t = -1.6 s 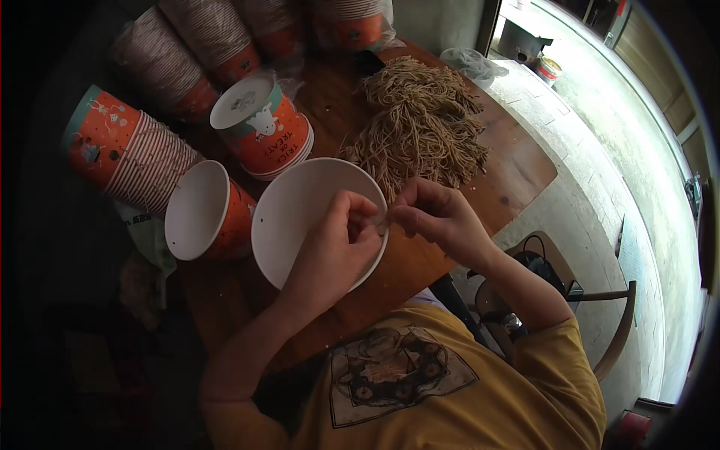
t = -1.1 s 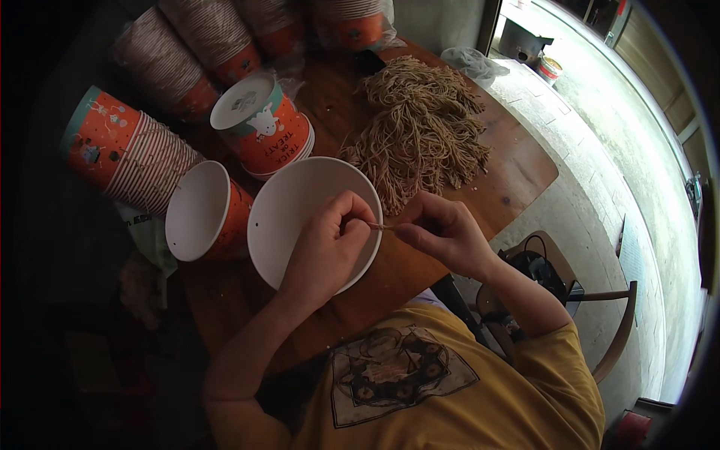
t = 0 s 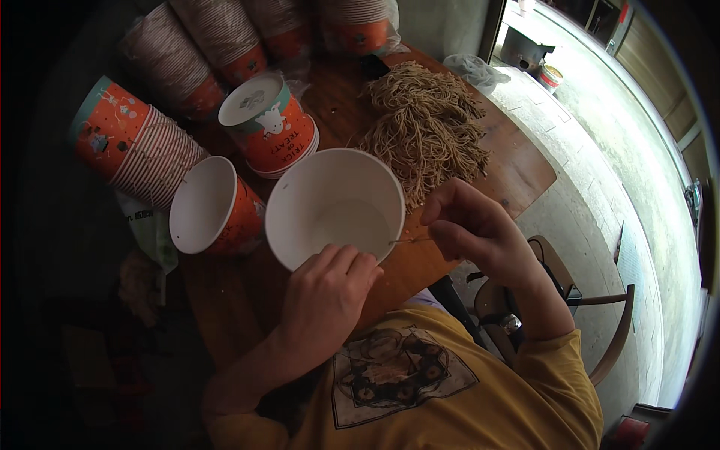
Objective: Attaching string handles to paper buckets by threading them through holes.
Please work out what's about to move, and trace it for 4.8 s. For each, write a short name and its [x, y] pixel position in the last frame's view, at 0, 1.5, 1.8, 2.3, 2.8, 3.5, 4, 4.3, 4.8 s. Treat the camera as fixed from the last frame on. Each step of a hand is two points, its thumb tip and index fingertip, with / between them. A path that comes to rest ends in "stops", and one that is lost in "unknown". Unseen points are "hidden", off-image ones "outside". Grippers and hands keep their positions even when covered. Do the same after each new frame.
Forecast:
orange paper bucket: [334, 211] [330, 207] [365, 196] [335, 206] [333, 212] [336, 216] [328, 221] [332, 220] [345, 215]
piece of tan twine: [409, 240] [389, 203] [427, 203] [358, 176] [347, 163] [353, 172] [362, 218] [291, 209] [307, 204]
left hand: [376, 277]/[363, 270] [254, 213]/[263, 210] [319, 225]/[309, 207] [345, 236]/[346, 183] [329, 248]/[341, 189] [359, 240]/[364, 212] [356, 217]/[355, 223] [378, 193]/[381, 197] [409, 214]/[417, 208]
right hand: [437, 229]/[425, 221] [594, 184]/[558, 199] [539, 157]/[504, 179] [403, 240]/[405, 234] [375, 224]/[378, 227] [377, 230]/[373, 230] [415, 237]/[417, 232] [406, 220]/[410, 212] [392, 181]/[395, 172]

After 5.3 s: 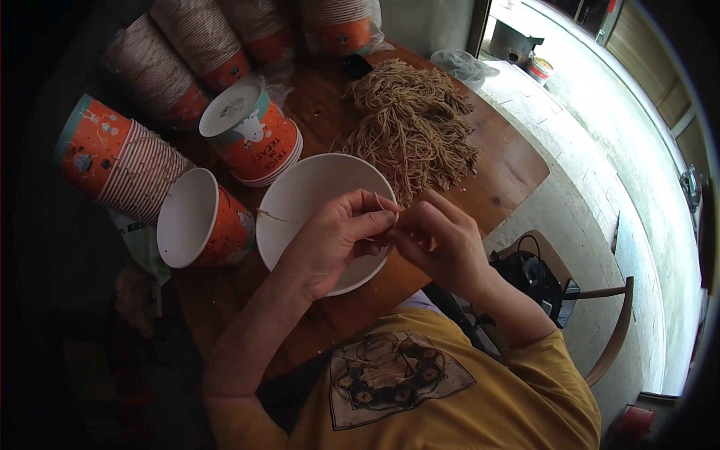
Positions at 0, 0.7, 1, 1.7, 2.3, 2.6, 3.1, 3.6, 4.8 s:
orange paper bucket: [326, 224] [327, 225] [327, 228] [333, 239] [332, 235] [332, 235] [334, 233] stops
piece of tan twine: [281, 220] [281, 224] [280, 224] [277, 234] [283, 228] [282, 232] [278, 226] [288, 230] [295, 228]
left hand: [386, 210]/[392, 208] [387, 218]/[382, 204] [392, 226]/[385, 202] [389, 241]/[385, 206] [390, 233]/[380, 202] [395, 241]/[387, 216] [402, 244]/[395, 212] [384, 239]/[375, 229] [401, 232]/[394, 201]
right hand: [394, 240]/[403, 230] [406, 213]/[387, 200] [402, 223]/[387, 203] [404, 243]/[408, 225] [407, 241]/[410, 227] [405, 239]/[411, 225] [406, 239]/[409, 225] [400, 241]/[405, 229] [411, 230]/[418, 224]

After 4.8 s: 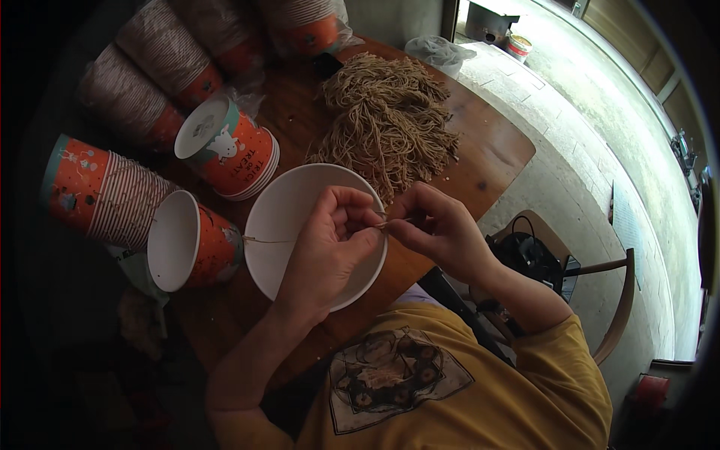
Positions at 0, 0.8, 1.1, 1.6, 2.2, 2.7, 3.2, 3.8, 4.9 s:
orange paper bucket: [315, 236] [316, 237] [316, 237] [318, 239] [317, 238] [325, 242] [307, 242] [286, 339] [75, 180]
piece of tan twine: [273, 241] [272, 239] [273, 240] [278, 243] [282, 242] [291, 241] [273, 232] [297, 217] hidden
left hand: [380, 233]/[369, 201] [375, 230]/[369, 208] [373, 225]/[365, 207] [388, 235]/[377, 212] [381, 238]/[374, 221] [397, 270]/[375, 244] [380, 269]/[375, 253] [233, 266]/[223, 228] [58, 214]/[69, 198]
right hand: [391, 228]/[397, 222] [395, 232]/[399, 225] [396, 233]/[402, 220] [396, 238]/[398, 227] [408, 212]/[407, 211] [407, 216]/[398, 199] [379, 258]/[369, 244] [376, 201]/[344, 173] [75, 163]/[89, 137]

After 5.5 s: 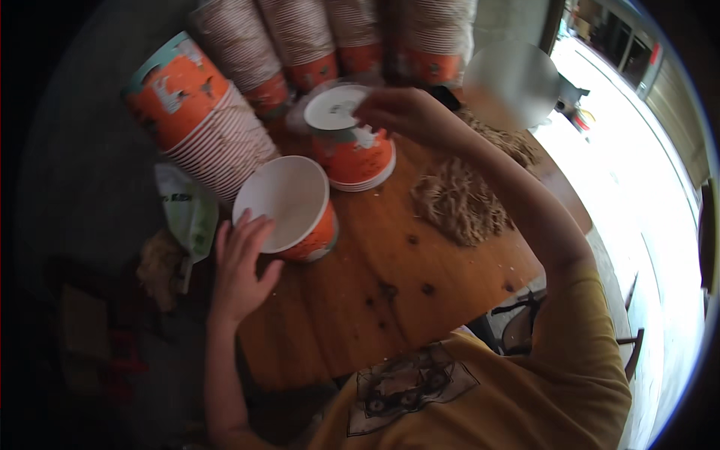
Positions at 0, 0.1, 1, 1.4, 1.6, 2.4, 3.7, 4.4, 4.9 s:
orange paper bucket: [286, 209] [283, 210] [295, 205] [308, 210] [313, 212] [357, 252] [395, 256] [347, 265] [341, 272]
piece of tan twine: hidden hidden hidden hidden hidden hidden hidden [436, 227] [361, 250]
left hand: [272, 261]/[271, 225] [254, 259]/[261, 238] [247, 249]/[260, 237] [265, 257]/[276, 249] [274, 261]/[283, 254] [313, 227]/[329, 204] [377, 225]/[382, 219] [323, 273]/[330, 250] [315, 281]/[306, 235]
right hand: [367, 121]/[359, 118] [425, 154]/[417, 147] [502, 201]/[495, 194] [500, 195]/[500, 190] [492, 180]/[491, 175] [369, 220]/[363, 213] [398, 230]/[394, 207] [336, 274]/[339, 260] [353, 259]/[356, 250]

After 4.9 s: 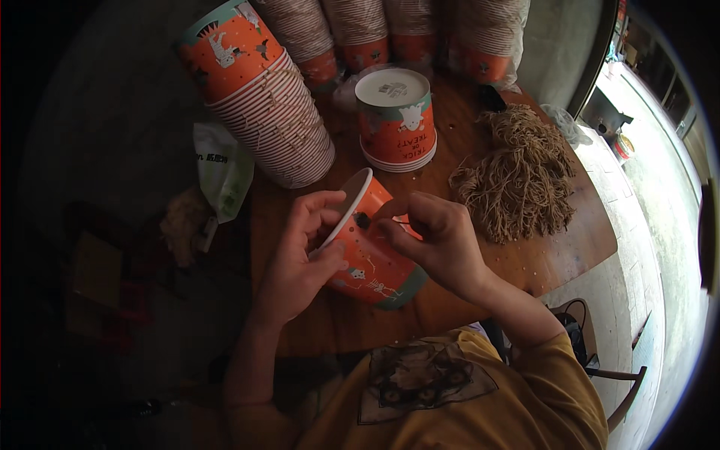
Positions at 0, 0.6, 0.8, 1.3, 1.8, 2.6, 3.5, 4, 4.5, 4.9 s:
orange paper bucket: [369, 243] [368, 244] [368, 244] [371, 242] [353, 243] [374, 248] [381, 248] [386, 247] [387, 242] [389, 241]
piece of tan twine: [394, 222] [452, 218] [453, 217] [452, 218] [380, 234] [413, 239] [439, 237] [442, 227] [444, 222] [445, 219]
left hand: [343, 245]/[342, 198] [361, 247]/[368, 213] [362, 245]/[372, 213] [377, 230]/[394, 230] [370, 227]/[377, 235] [402, 239]/[405, 237] [434, 235]/[443, 232] [443, 239]/[448, 243] [448, 231]/[452, 232] [447, 230]/[451, 229]
right hand: [385, 229]/[389, 221] [382, 233]/[389, 226] [385, 233]/[388, 225] [401, 242]/[399, 232] [408, 240]/[405, 222] [425, 252]/[425, 254] [462, 257]/[453, 244] [443, 205]/[435, 199] [454, 246]/[456, 237] [455, 244]/[455, 230]

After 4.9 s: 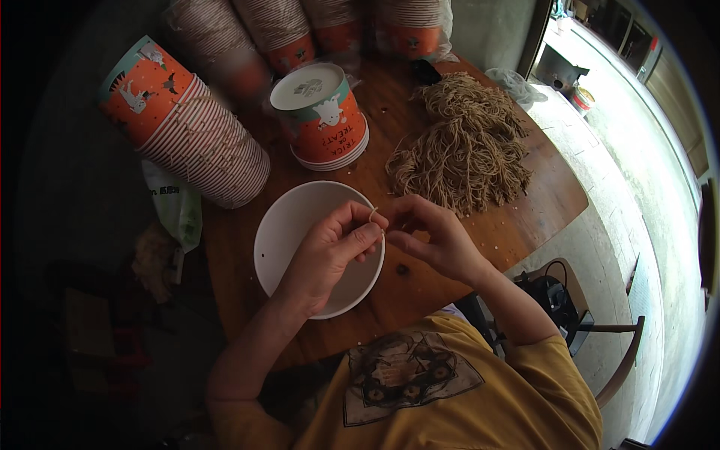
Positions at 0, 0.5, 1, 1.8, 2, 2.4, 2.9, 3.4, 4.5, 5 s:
piece of tan twine: [375, 214] [379, 215] [388, 230] [381, 233] [381, 233] [373, 230] [371, 236] stops
left hand: [376, 226]/[382, 223] [372, 220]/[377, 217] [372, 225]/[375, 217] [374, 235]/[371, 216] [369, 239]/[373, 210] [369, 241]/[364, 223] [364, 238]/[356, 230] [360, 243]/[358, 238] [359, 239]/[360, 227] [358, 237]/[357, 231]
right hand: [392, 237]/[391, 222] [393, 241]/[399, 236] [397, 236]/[393, 222] [391, 243]/[392, 230] [387, 239]/[389, 227] [386, 236]/[390, 227] [380, 243]/[386, 231] stops

